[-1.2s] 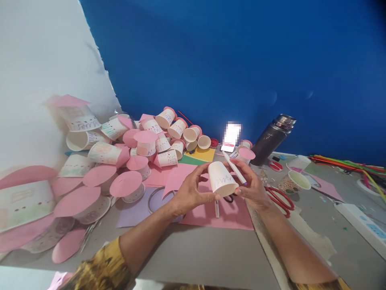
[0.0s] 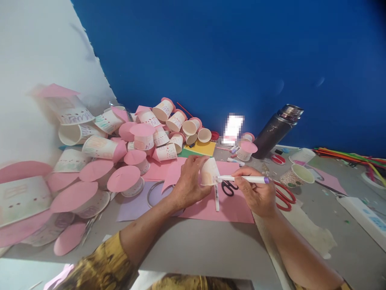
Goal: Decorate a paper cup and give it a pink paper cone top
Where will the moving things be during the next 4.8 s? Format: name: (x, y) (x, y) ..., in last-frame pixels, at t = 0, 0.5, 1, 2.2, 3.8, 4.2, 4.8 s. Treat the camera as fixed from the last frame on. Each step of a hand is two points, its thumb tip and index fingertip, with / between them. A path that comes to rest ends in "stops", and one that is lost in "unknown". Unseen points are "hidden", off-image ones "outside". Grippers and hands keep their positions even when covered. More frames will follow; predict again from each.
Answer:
white decorated paper cup: (209, 172) (211, 163) (207, 162) (199, 155) (206, 163) (207, 162) (202, 158)
white marker with purple end: (244, 179) (238, 165) (227, 167) stops
long red paintbrush: (185, 110) (185, 110) (185, 110) (185, 110) (184, 106) (223, 115) (262, 117)
left hand: (208, 184)/(210, 159) (209, 179)/(205, 153) (204, 178)/(204, 151) (200, 165)/(189, 147) (203, 176)/(200, 153) (200, 176)/(199, 152) (197, 170)/(193, 148)
right hand: (237, 177)/(233, 180) (232, 169)/(232, 157) (232, 173)/(229, 169) (250, 165)/(247, 169) (186, 102)/(189, 100) (219, 114)/(220, 120) (261, 108)/(252, 120)

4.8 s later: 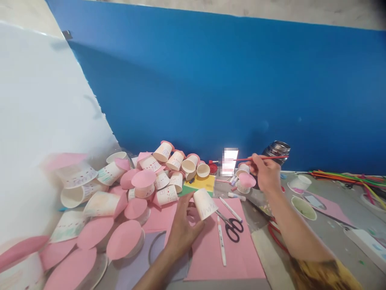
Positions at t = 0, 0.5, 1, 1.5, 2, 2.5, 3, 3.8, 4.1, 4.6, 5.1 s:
white decorated paper cup: (205, 204) (193, 193) (194, 198) (195, 202) (196, 202) (198, 201) (199, 200) (200, 198) stops
long red paintbrush: (256, 159) (254, 178) (253, 193) (253, 195) (254, 195) (255, 192) (257, 191) (259, 189) stops
left hand: (201, 219)/(195, 193) (191, 209)/(181, 184) (193, 213)/(185, 187) (197, 217)/(189, 189) (198, 218)/(190, 190) (198, 218)/(190, 190) (198, 216)/(190, 190) stops
right hand: (254, 153)/(248, 161) (261, 174)/(257, 177) (261, 190)/(260, 191) (252, 194)/(249, 193) (249, 194)/(245, 194) (254, 189)/(251, 190) (253, 190)/(250, 190) (257, 186)/(255, 187) stops

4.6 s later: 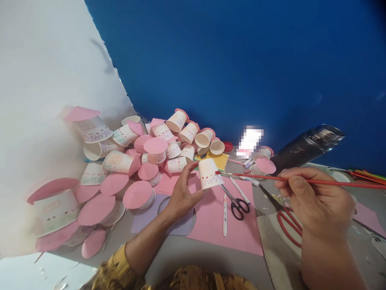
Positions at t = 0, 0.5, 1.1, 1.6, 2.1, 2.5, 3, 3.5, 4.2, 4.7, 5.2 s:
white decorated paper cup: (210, 174) (210, 173) (210, 173) (209, 172) (209, 172) (210, 172) (210, 173) (210, 173) (207, 173) (203, 173) (201, 173)
long red paintbrush: (296, 180) (296, 180) (302, 185) (301, 187) (302, 193) (303, 194) (303, 190) (305, 193) (309, 190) (315, 192) (318, 193)
right hand: (290, 174)/(284, 175) (287, 175)/(282, 176) (293, 185)/(289, 184) (298, 188)/(292, 189) (300, 195)/(297, 194) (297, 195)/(294, 195) (303, 194)/(301, 193) (301, 194)/(299, 194) (305, 191)/(302, 191) (302, 192)/(298, 191) (299, 189)/(294, 188)

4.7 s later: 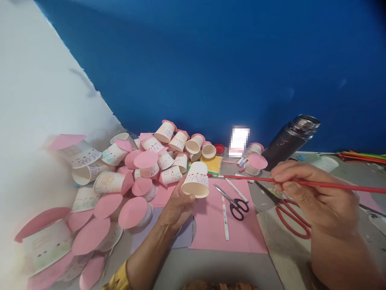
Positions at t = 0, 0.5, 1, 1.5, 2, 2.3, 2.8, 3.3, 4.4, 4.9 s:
white decorated paper cup: (196, 180) (194, 180) (194, 180) (194, 178) (194, 178) (193, 174) (200, 186) (213, 194) (207, 186) (210, 187)
long red paintbrush: (293, 182) (297, 183) (300, 182) (301, 182) (302, 184) (303, 185) (247, 179) (225, 182) (303, 184) (300, 185)
left hand: (196, 196)/(191, 170) (194, 195)/(191, 170) (189, 191)/(194, 176) (187, 187)/(198, 176) (184, 185)/(199, 177) (182, 180)/(198, 177) (202, 206)/(198, 171) (209, 215)/(203, 174) (197, 207)/(194, 173) (200, 208)/(199, 173)
right hand: (283, 184)/(278, 184) (281, 182)/(275, 182) (283, 181)/(277, 182) (280, 183)/(275, 183) (275, 185)/(271, 188) (275, 186)/(271, 187) (233, 201)/(234, 165) (221, 210)/(214, 182) (310, 180)/(296, 182) (296, 183)/(285, 185)

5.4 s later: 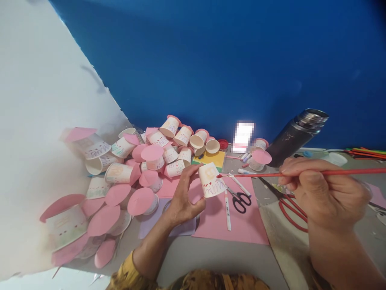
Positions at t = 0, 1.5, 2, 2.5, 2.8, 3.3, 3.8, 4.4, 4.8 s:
white decorated paper cup: (212, 180) (212, 181) (213, 181) (213, 182) (213, 181) (211, 181) (208, 183) (215, 192) (211, 185)
long red paintbrush: hidden (299, 174) (299, 174) (299, 174) (299, 174) (304, 171) (255, 173) (232, 188) (313, 191)
left hand: (203, 199)/(201, 167) (207, 198)/(201, 169) (207, 199)/(202, 170) (206, 200)/(202, 169) (206, 200)/(202, 169) (206, 198)/(200, 169) (205, 203)/(204, 169) (210, 209)/(206, 169) (208, 203)/(203, 168)

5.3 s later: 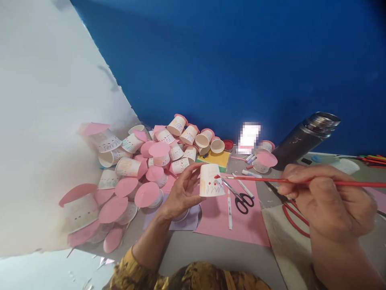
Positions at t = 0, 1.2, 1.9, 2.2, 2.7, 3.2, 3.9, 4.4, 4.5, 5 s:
white decorated paper cup: (211, 180) (212, 181) (213, 181) (214, 182) (214, 181) (202, 174) (189, 163) (189, 163) (191, 165) (208, 183)
long red paintbrush: (299, 181) hidden (303, 181) (302, 182) (306, 181) (316, 147) (240, 111) (232, 120) (231, 119) (229, 123)
left hand: (208, 199)/(204, 166) (209, 201)/(205, 167) (209, 201)/(205, 167) (210, 201)/(206, 167) (210, 200)/(206, 167) (198, 192)/(194, 159) (192, 175)/(178, 155) (191, 177)/(179, 156) (191, 179)/(181, 156) (201, 201)/(206, 169)

